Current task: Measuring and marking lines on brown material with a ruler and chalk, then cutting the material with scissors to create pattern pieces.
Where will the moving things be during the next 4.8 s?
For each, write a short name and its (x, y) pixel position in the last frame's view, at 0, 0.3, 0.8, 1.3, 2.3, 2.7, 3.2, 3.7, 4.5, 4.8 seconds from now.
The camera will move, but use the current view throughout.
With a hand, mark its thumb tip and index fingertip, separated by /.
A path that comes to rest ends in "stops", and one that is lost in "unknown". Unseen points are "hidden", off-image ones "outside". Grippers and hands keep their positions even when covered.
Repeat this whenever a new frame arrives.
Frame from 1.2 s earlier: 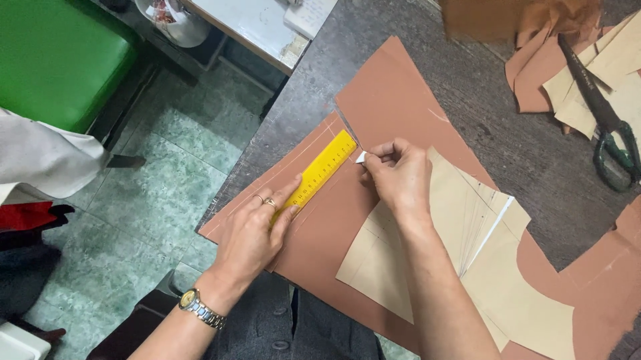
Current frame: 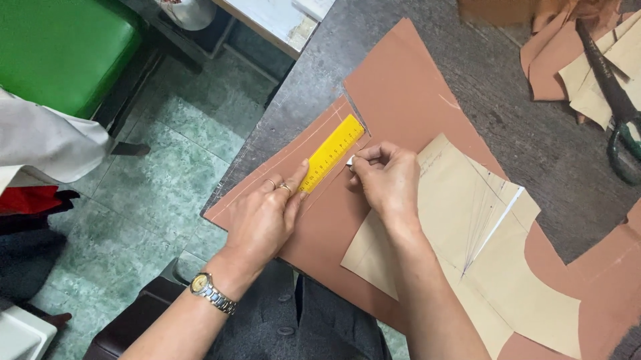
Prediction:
yellow ruler: (327, 159) (328, 159) (321, 157) (296, 191) (296, 192) (297, 192) (280, 212) (276, 217) stops
white tailor's chalk: (351, 162) (347, 166) (329, 189) (332, 184) (331, 184) (314, 203) (312, 208) (310, 209) (302, 217) (300, 223)
left hand: (300, 196)/(306, 167) (302, 196)/(309, 167) (294, 195)/(300, 170) (267, 232)/(274, 208) (268, 232)/(275, 206) (270, 231)/(275, 207) (254, 252)/(256, 223) (251, 259)/(252, 226) (255, 258)/(256, 225) (248, 260)/(255, 233)
right hand: (356, 165)/(354, 160) (351, 170)/(348, 165) (332, 190)/(331, 186) (338, 185)/(338, 182) (336, 185)/(335, 181) (319, 204)/(315, 201) (318, 206)/(315, 208) (316, 204)/(313, 210) (307, 210)/(304, 218) (304, 227)/(301, 222)

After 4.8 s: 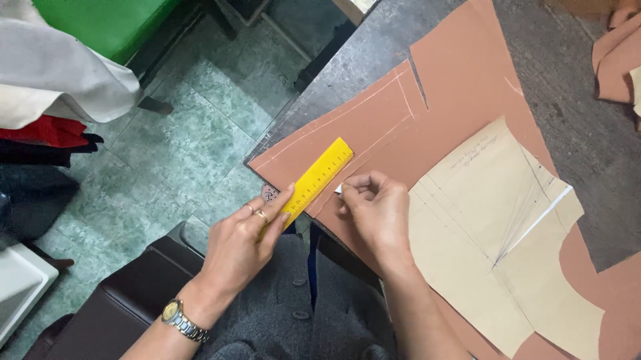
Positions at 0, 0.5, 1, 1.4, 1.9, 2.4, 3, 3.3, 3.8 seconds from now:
yellow ruler: (314, 180) (305, 195) (304, 195) (305, 195) (305, 194) (305, 195) (155, 279) (229, 146) (594, 72)
white tailor's chalk: (339, 189) (339, 189) (338, 188) (337, 189) (333, 192) (304, 221) (355, 196) (467, 181) outside
left hand: (281, 219)/(291, 193) (274, 235)/(278, 202) (274, 233)/(277, 200) (275, 234)/(278, 200) (276, 233)/(279, 201) (276, 234)/(280, 203) (301, 245)/(289, 227) (446, 217)/(466, 193) (365, 138)/(363, 134)
right hand: (343, 193)/(340, 188) (346, 185)/(342, 192) (344, 183)/(340, 191) (341, 184)/(338, 191) (336, 186)/(333, 195) (312, 218)/(309, 226) (368, 204)/(364, 202) (482, 190)/(477, 188) outside

